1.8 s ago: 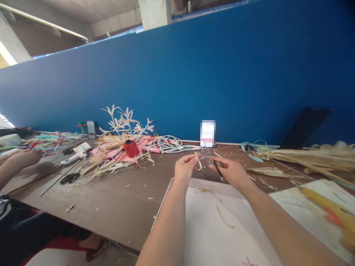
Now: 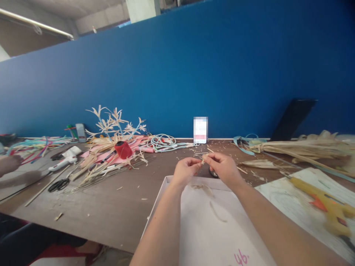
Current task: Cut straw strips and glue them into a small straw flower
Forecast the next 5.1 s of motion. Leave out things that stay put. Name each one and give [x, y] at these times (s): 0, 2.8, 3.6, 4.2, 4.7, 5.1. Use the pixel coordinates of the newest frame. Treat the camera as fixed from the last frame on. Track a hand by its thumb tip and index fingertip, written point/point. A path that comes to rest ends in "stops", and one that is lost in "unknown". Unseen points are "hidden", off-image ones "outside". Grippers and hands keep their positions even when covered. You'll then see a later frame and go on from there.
small fringed straw piece: [202, 160] [208, 158] [206, 159] [209, 158] [205, 162] [195, 173]
left hand: [204, 164]/[203, 163] [148, 170]/[149, 172] [154, 171]/[151, 173] [203, 154]/[200, 154] [191, 156]/[190, 156] [187, 154]/[187, 154]
right hand: [206, 156]/[204, 158] [209, 157]/[209, 164] [207, 159]/[207, 165] [210, 157]/[210, 165] [206, 161]/[206, 168] [199, 174]/[196, 175]

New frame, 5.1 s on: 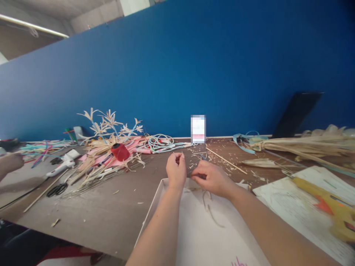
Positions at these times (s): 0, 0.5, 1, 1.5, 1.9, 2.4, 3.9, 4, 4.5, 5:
small fringed straw piece: [191, 175] [208, 153] [204, 157] [204, 158] [200, 162] stops
left hand: [182, 155]/[183, 155] [191, 157]/[192, 160] [202, 163]/[203, 164] [201, 165]/[200, 167] [201, 166]/[201, 169] [197, 167]/[197, 171] [201, 171]/[204, 172] [200, 171]/[204, 173] [200, 169]/[204, 169] [202, 167]/[201, 171]
right hand: [195, 176]/[192, 178] [212, 153]/[209, 155] [206, 155]/[206, 160] [206, 155]/[205, 158] [202, 158]/[201, 160] [202, 157]/[203, 163] [204, 158]/[207, 164] stops

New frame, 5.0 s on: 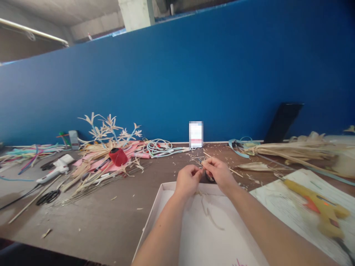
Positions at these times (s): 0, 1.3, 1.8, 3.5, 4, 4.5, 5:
pale yellow-green husk strip: hidden hidden hidden [245, 143] [245, 143] [246, 141] [251, 114]
light blue ribbon strip: [237, 149] [237, 149] [237, 149] [237, 149] [237, 149] [237, 149] [242, 142]
left hand: [201, 171]/[200, 175] [197, 174]/[198, 179] [191, 169]/[192, 172] [188, 168]/[188, 170] stops
right hand: [203, 161]/[205, 168] [204, 163]/[207, 169] [203, 163]/[199, 162] unknown

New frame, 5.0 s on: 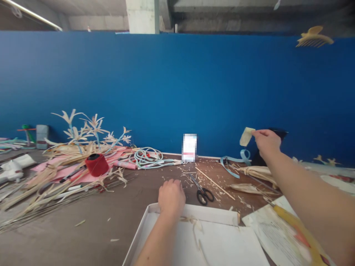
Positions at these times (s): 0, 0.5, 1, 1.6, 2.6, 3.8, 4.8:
pale yellow-green husk strip: [246, 136] [222, 144] [194, 168] [180, 175] [191, 187] [169, 167] [179, 175]
light blue ribbon strip: [235, 162] [211, 179] [211, 182] [216, 175] [205, 169] [240, 171] [240, 171]
left hand: [180, 185]/[181, 186] [182, 181]/[185, 178] [179, 170]/[190, 177] [175, 170]/[175, 170] [187, 177]/[190, 180] [166, 167]/[165, 169] [177, 170]/[179, 175]
right hand: [251, 131]/[254, 132] [228, 145]/[230, 148] [203, 169]/[205, 172] [194, 187]/[192, 166] [208, 157]/[207, 159] [258, 149]/[255, 141] [186, 191]/[182, 182]

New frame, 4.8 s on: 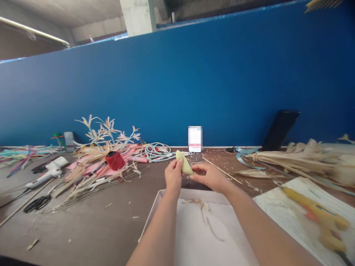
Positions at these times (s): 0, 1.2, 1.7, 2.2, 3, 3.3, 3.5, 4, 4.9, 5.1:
pale yellow-green husk strip: [184, 163] [186, 162] [197, 164] [198, 160] [198, 160] [199, 161] stops
left hand: [183, 159]/[185, 164] [185, 160]/[185, 159] [197, 166]/[197, 162] [194, 165]/[194, 167] [194, 166]/[195, 167] [197, 168]/[196, 168] [198, 168]/[196, 169] [197, 167]/[194, 168] [199, 170]/[197, 167] [198, 169]/[197, 167]
right hand: [192, 177]/[188, 170] [193, 164]/[189, 164] [196, 161]/[194, 160] [196, 162]/[194, 161] [197, 165]/[195, 164] [200, 165]/[198, 167] [199, 165]/[198, 167] [197, 163]/[196, 164] [196, 165]/[201, 165] [197, 164]/[202, 165]

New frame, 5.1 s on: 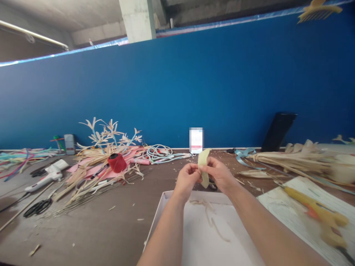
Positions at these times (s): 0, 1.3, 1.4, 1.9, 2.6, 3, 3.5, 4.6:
pale yellow-green husk strip: [203, 164] [203, 166] [203, 167] [211, 163] [215, 161] [212, 164] [197, 167] [199, 164]
left hand: [202, 170]/[201, 168] [203, 171]/[199, 171] [203, 170]/[199, 171] [220, 186]/[214, 185] [223, 186]/[216, 185] [221, 183]/[216, 180] [188, 161]/[187, 161] [194, 165]/[192, 162]
right hand: [201, 165]/[206, 166] [202, 161]/[201, 169] [201, 162]/[201, 170] [210, 156]/[209, 165] [217, 154]/[214, 153] [212, 155]/[209, 154] [200, 166]/[196, 170] [200, 162]/[198, 165]

